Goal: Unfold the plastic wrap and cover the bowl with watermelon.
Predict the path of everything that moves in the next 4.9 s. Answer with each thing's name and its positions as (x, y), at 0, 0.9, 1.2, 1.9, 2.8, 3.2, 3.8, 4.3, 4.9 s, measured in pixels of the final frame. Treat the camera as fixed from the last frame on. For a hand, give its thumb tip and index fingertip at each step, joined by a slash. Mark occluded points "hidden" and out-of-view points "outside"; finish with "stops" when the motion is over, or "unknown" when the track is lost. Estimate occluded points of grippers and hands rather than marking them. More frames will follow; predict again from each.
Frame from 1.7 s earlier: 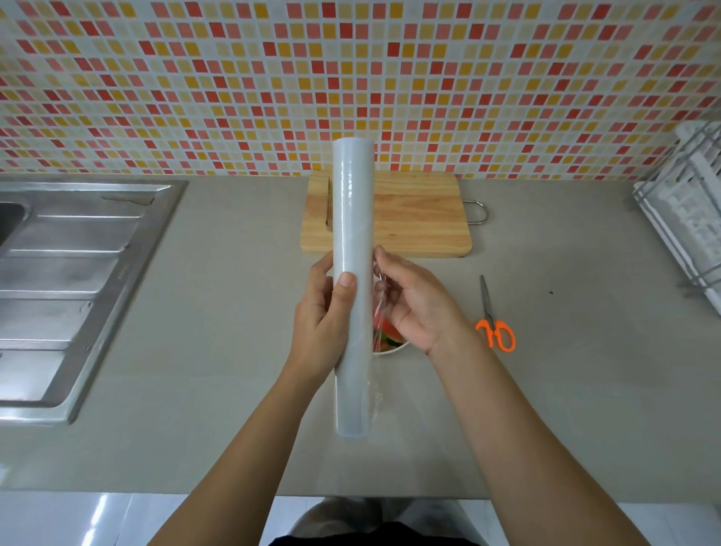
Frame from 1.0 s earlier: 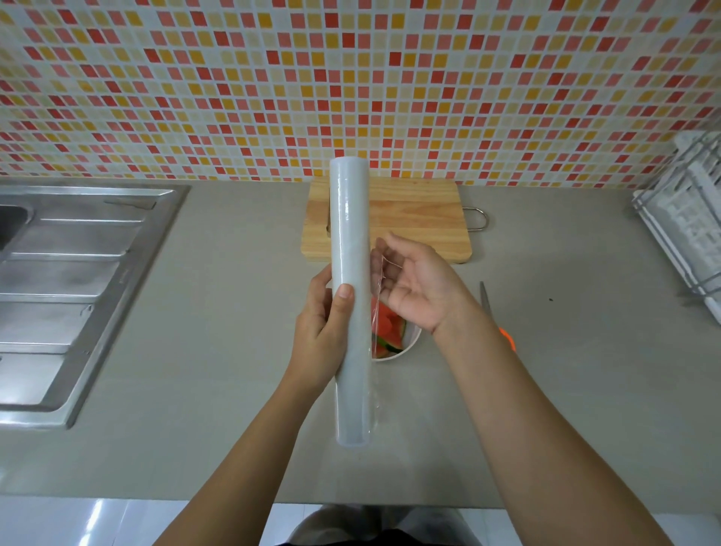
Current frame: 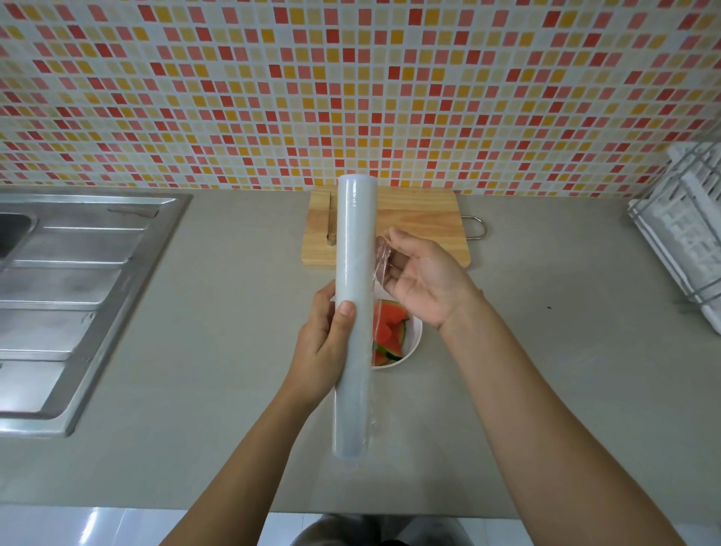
roll of plastic wrap: (354, 317) (349, 317) (352, 316) (352, 327) (348, 343) (350, 342) (311, 317) (317, 293) (317, 275)
left hand: (348, 302)/(351, 282) (347, 306)/(348, 280) (351, 307)/(352, 278) (352, 311)/(350, 286) (364, 310)/(351, 327) (354, 307)/(353, 332) (321, 282)/(307, 312) (324, 258)/(313, 288) (320, 242)/(316, 273)
right hand: (383, 227)/(384, 232) (384, 225)/(383, 219) (401, 204)/(390, 216) (411, 203)/(406, 207) (412, 253)/(399, 254) (429, 256)/(411, 260) (349, 313)/(344, 325) (333, 316)/(333, 323) (335, 319)/(330, 335)

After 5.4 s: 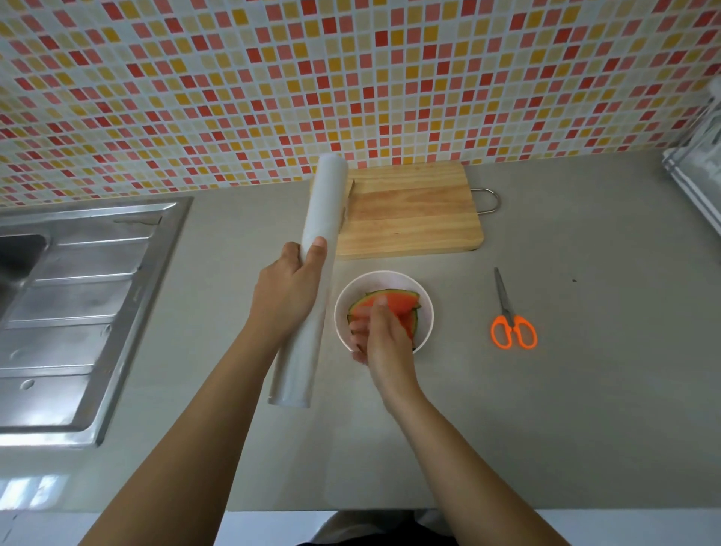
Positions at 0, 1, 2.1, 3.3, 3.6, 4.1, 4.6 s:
roll of plastic wrap: (312, 281) (344, 289) (365, 324) (378, 351) (380, 358) stops
left hand: (316, 236)/(309, 267) (362, 246)/(353, 277) (377, 280)/(373, 294) (387, 335)/(367, 351) (389, 338)/(371, 354) (385, 347)/(370, 366) (385, 346)/(371, 365)
right hand: (378, 300)/(353, 320) (420, 241)/(376, 270) (403, 247)/(406, 252) (427, 277)/(435, 276) (437, 277)/(447, 275) (433, 288)/(427, 281) (425, 296)/(405, 300)

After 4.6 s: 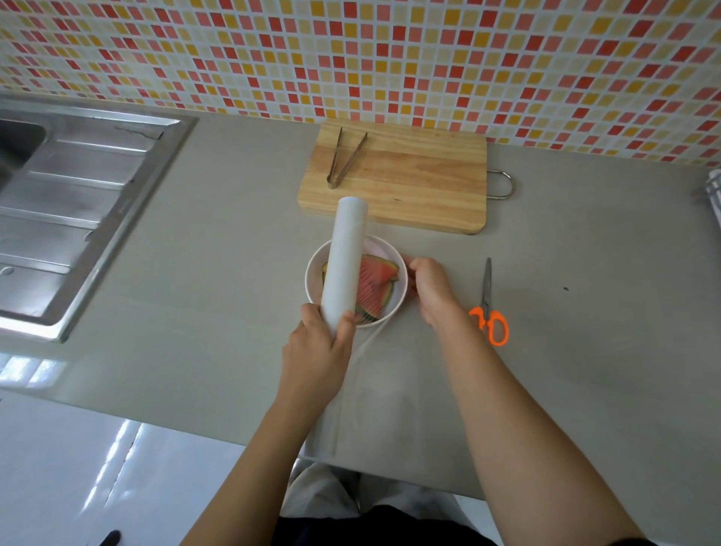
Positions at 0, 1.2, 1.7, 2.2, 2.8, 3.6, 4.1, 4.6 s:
roll of plastic wrap: (336, 320) (332, 311) stops
left hand: (346, 309)/(328, 325) (335, 299)/(320, 312) (326, 293)/(310, 311) (326, 292)/(311, 310) (328, 289)/(315, 306) (326, 289)/(311, 310) (327, 290)/(313, 309) (331, 292)/(317, 307)
right hand: (406, 270)/(386, 270) (374, 342)/(369, 342) (334, 357)/(326, 361) (327, 371)/(323, 377) (322, 364)/(314, 353) (320, 384)/(324, 376) (318, 378)/(324, 374) (327, 374)/(328, 375)

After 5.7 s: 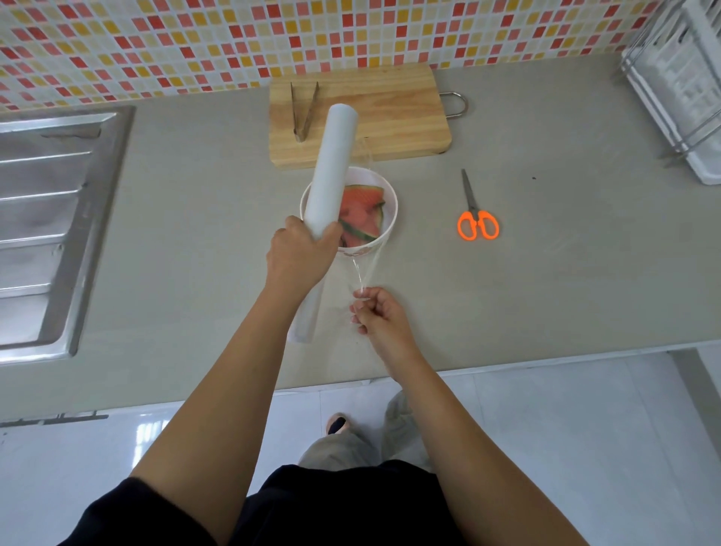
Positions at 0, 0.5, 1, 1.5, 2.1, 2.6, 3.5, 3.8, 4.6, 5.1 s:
roll of plastic wrap: (321, 222) (308, 223) (306, 228) (291, 225) (285, 223) (289, 220) (287, 215) (288, 219) (288, 219) (299, 225)
white bowl of watermelon: (350, 211) (350, 211) (347, 207) (350, 206) (355, 205) (355, 208) (355, 208) (355, 205) (353, 201) (366, 194)
left hand: (335, 221)/(305, 233) (330, 214)/(297, 227) (323, 210)/(306, 229) (306, 208)/(286, 232) (296, 202)/(289, 238) (282, 203)/(287, 230) (284, 203)/(286, 225) (289, 200)/(278, 220) (292, 204)/(285, 229) (303, 204)/(296, 229)
right hand: (357, 305)/(355, 298) (345, 303)/(362, 282) (396, 209)/(388, 208) (401, 200)/(387, 205) (402, 195)/(389, 196) (354, 147)/(350, 161) (356, 144)/(353, 153) (362, 159)/(363, 167) (394, 166)/(380, 176) (406, 162)/(394, 177)

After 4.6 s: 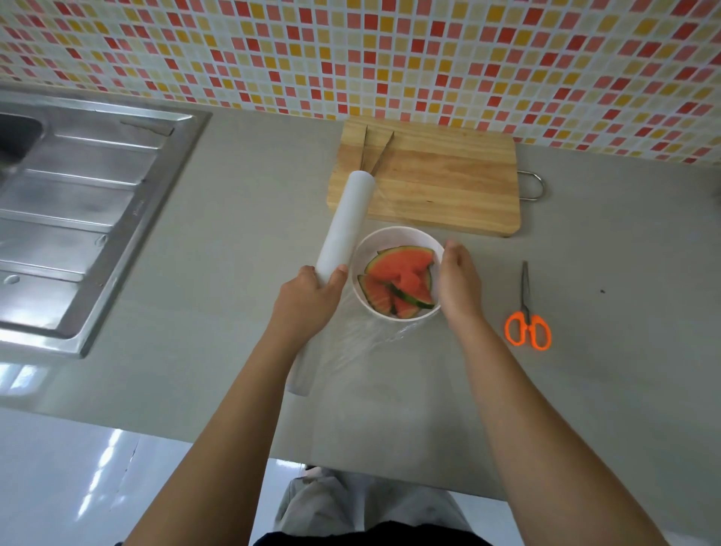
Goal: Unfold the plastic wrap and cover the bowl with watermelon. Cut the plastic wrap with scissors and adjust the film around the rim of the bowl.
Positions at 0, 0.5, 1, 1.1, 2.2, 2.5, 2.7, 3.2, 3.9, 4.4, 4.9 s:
orange-handled scissors: (526, 313) (526, 313) (526, 313) (526, 313) (526, 313) (524, 303) (519, 302) (425, 304) (339, 417) (336, 387) (334, 379)
white bowl of watermelon: (400, 274) (415, 270) stops
left hand: (337, 267)/(323, 288) (348, 270)/(334, 289) (340, 277)/(338, 296) (341, 279)/(336, 292) (314, 291)/(326, 291) (315, 292)/(326, 290) (314, 290)/(326, 285) (315, 287)/(327, 289) (319, 279)/(324, 292) stops
right hand: (453, 247)/(434, 250) (466, 244)/(450, 257) (466, 243)/(457, 258) (466, 244)/(463, 258) (507, 283)/(503, 280) (513, 329)/(537, 326) (522, 327)/(539, 322) (407, 353)/(414, 322) (305, 455)/(325, 441) (307, 407)/(318, 408) (305, 399)/(315, 402)

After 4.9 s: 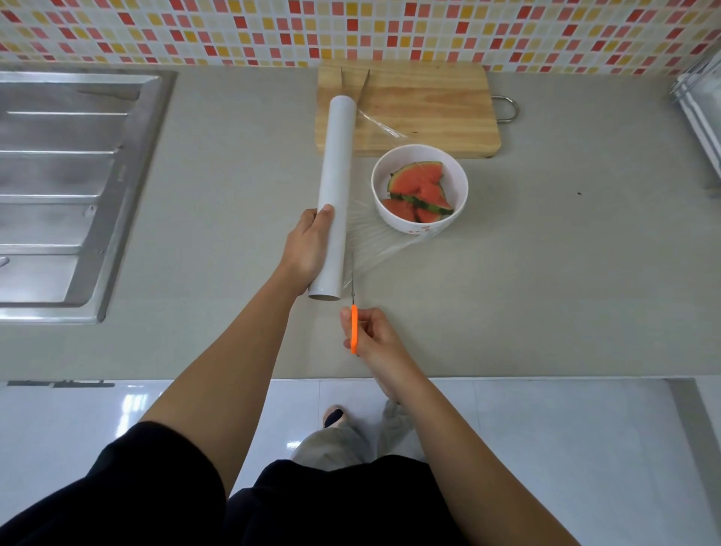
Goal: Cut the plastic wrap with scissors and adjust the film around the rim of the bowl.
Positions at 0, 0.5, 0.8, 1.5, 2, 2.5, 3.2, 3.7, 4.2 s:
roll of plastic wrap: (333, 198) (334, 198) (333, 198) (330, 196) (329, 203) (329, 204) (326, 211) (320, 205) (305, 206)
orange-handled scissors: (354, 305) (342, 317) (343, 316) (342, 298) (346, 277) (349, 257) (351, 221) (352, 204) (350, 183)
left hand: (327, 207)/(334, 225) (327, 206)/(334, 225) (327, 205)/(334, 224) (322, 206)/(329, 229) (321, 209)/(328, 233) (322, 210)/(331, 231) (316, 216)/(330, 232) (307, 214)/(321, 224) (291, 217)/(306, 225)
right hand: (337, 313)/(343, 320) (325, 326)/(330, 336) (323, 334)/(330, 335) (325, 299)/(332, 317) (328, 275)/(335, 296) (333, 251)/(338, 274) (334, 212)/(340, 240) (334, 188)/(338, 220) (333, 166)/(336, 199)

